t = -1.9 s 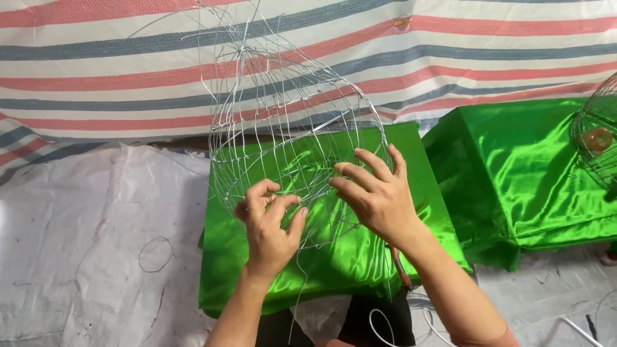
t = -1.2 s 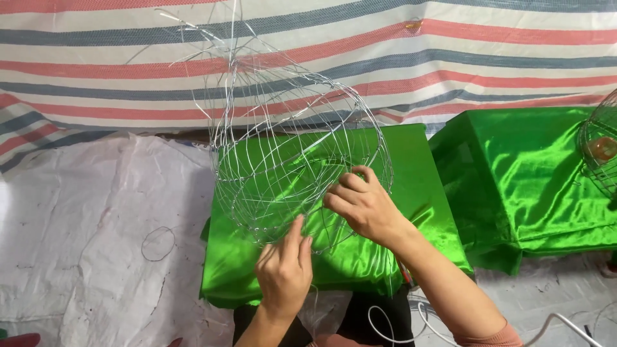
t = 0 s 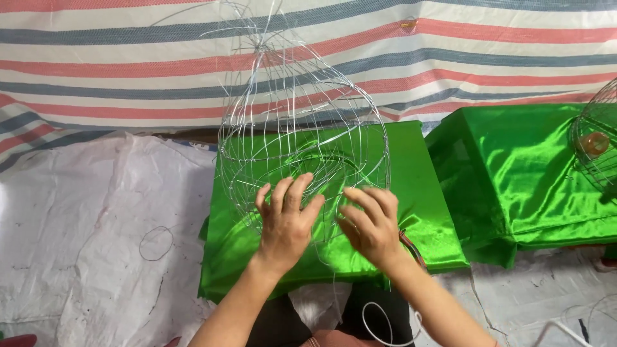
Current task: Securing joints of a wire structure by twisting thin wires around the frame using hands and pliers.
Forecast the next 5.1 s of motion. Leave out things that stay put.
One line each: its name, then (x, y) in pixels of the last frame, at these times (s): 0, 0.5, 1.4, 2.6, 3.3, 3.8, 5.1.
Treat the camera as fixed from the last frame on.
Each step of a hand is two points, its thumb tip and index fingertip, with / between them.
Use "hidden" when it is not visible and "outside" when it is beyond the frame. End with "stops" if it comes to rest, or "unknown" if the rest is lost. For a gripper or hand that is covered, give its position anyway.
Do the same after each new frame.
silver wire cage frame: (297, 135) (297, 136) (299, 141) (302, 142) (294, 154) (297, 160) (302, 165)
left hand: (313, 204)/(319, 202) (311, 200)/(318, 197) (297, 203)/(309, 194) (317, 200)/(321, 199) (318, 263)/(320, 256) (314, 261)/(323, 247) (325, 270)/(322, 277)
right hand: (336, 217)/(339, 208) (329, 234)/(334, 226) (347, 235)/(348, 226) (338, 245)/(331, 234) (330, 249)/(327, 238) (330, 268)/(325, 259) (323, 284)/(318, 295)

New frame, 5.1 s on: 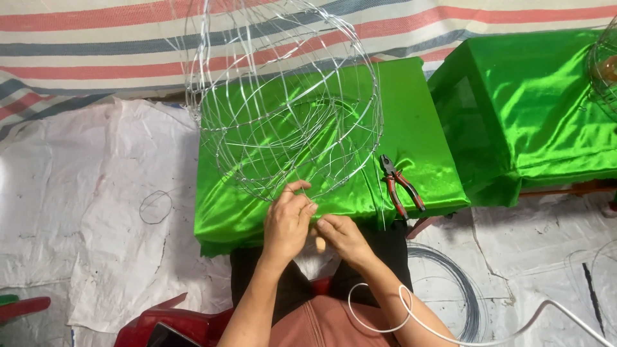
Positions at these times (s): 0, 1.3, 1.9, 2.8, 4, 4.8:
left hand: (313, 204)/(311, 213) (311, 201)/(309, 200) (318, 210)/(314, 208) (316, 213)/(315, 211) (317, 198)/(313, 187) (318, 202)/(312, 205)
right hand: (314, 222)/(309, 234) (331, 199)/(327, 199) (316, 206)/(308, 204) (326, 206)/(318, 198) (318, 219)/(326, 189) (318, 203)/(306, 180)

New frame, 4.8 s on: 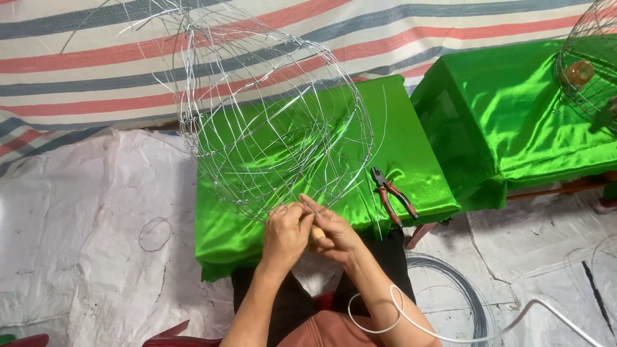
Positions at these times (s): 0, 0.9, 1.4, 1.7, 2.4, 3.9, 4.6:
silver wire cage frame: (273, 116) (271, 116) (268, 117) (269, 114) (262, 116) (278, 125) (289, 130)
left hand: (314, 216)/(309, 218) (310, 215)/(305, 219) (309, 215)/(301, 219) (308, 214)/(303, 220) (306, 213)/(301, 210) (319, 222)/(321, 206) (319, 232)/(324, 228)
right hand: (314, 216)/(301, 195) (318, 231)/(314, 212) (324, 228)/(321, 208) (296, 209)/(292, 204) (321, 219)/(309, 222) (329, 240)/(324, 250) (325, 231)/(335, 242)

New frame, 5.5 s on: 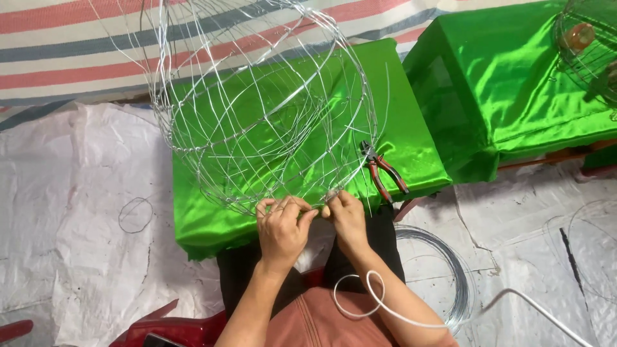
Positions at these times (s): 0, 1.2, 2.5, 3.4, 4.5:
left hand: (320, 209)/(308, 211) (315, 206)/(304, 206) (317, 210)/(305, 211) (311, 220)/(304, 222) (298, 209)/(295, 189)
right hand: (329, 193)/(323, 202) (305, 187)/(308, 193) (303, 193)/(307, 201) (296, 191)/(307, 194) (371, 179)/(382, 171)

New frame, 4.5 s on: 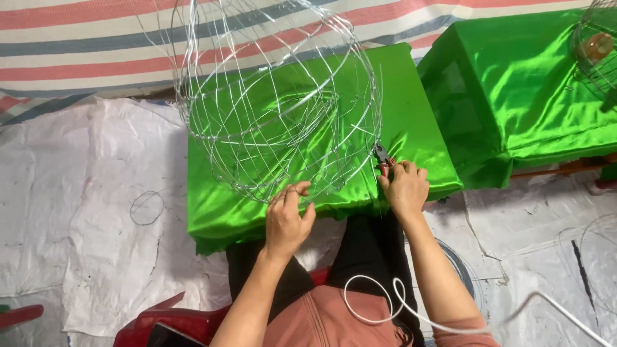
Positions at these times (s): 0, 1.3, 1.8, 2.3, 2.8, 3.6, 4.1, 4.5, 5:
silver wire cage frame: (278, 96) (277, 86) (275, 91) (276, 90) (278, 91) (279, 91) (287, 107) (294, 108) (283, 97)
red and black pliers: (388, 168) (351, 238) (311, 234) (312, 231) (319, 229) (343, 230) (395, 156) (396, 149) (396, 149)
left hand: (311, 205)/(309, 184) (301, 183)/(305, 180) (303, 182)/(306, 179) (304, 182)/(307, 179) (309, 184)/(306, 180) (306, 190)/(307, 178) (324, 222)/(319, 204) (329, 227)/(318, 205) (316, 210)/(314, 194)
right hand: (382, 180)/(394, 172) (349, 266)/(332, 243) (322, 270)/(314, 251) (322, 267)/(312, 248) (327, 263)/(321, 252) (342, 268)/(334, 256) (390, 169)/(405, 164) (395, 152)/(404, 144) (291, 161)/(318, 139)

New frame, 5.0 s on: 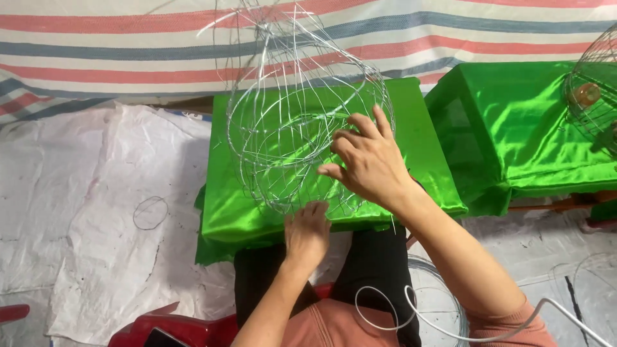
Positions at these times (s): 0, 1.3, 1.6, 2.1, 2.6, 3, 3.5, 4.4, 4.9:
silver wire cage frame: (308, 114) (337, 32) (349, 40) (327, 93) (334, 98) (332, 101) (326, 106) (320, 102) (325, 101)
left hand: (326, 221)/(326, 206) (303, 154)/(315, 135) (324, 198)/(326, 183) (312, 231)/(308, 210) (316, 179)/(303, 160) (329, 169)/(312, 158) (319, 169)/(305, 158) (322, 167)/(325, 146) (356, 170)/(331, 160)
right hand: (315, 169)/(339, 153) (363, 42)/(406, 67) (366, 63)/(399, 83) (338, 139)/(358, 143) (358, 150)/(362, 153) (352, 152)/(366, 159) (374, 168)/(373, 159) (352, 177)/(342, 174) (337, 180)/(329, 178)

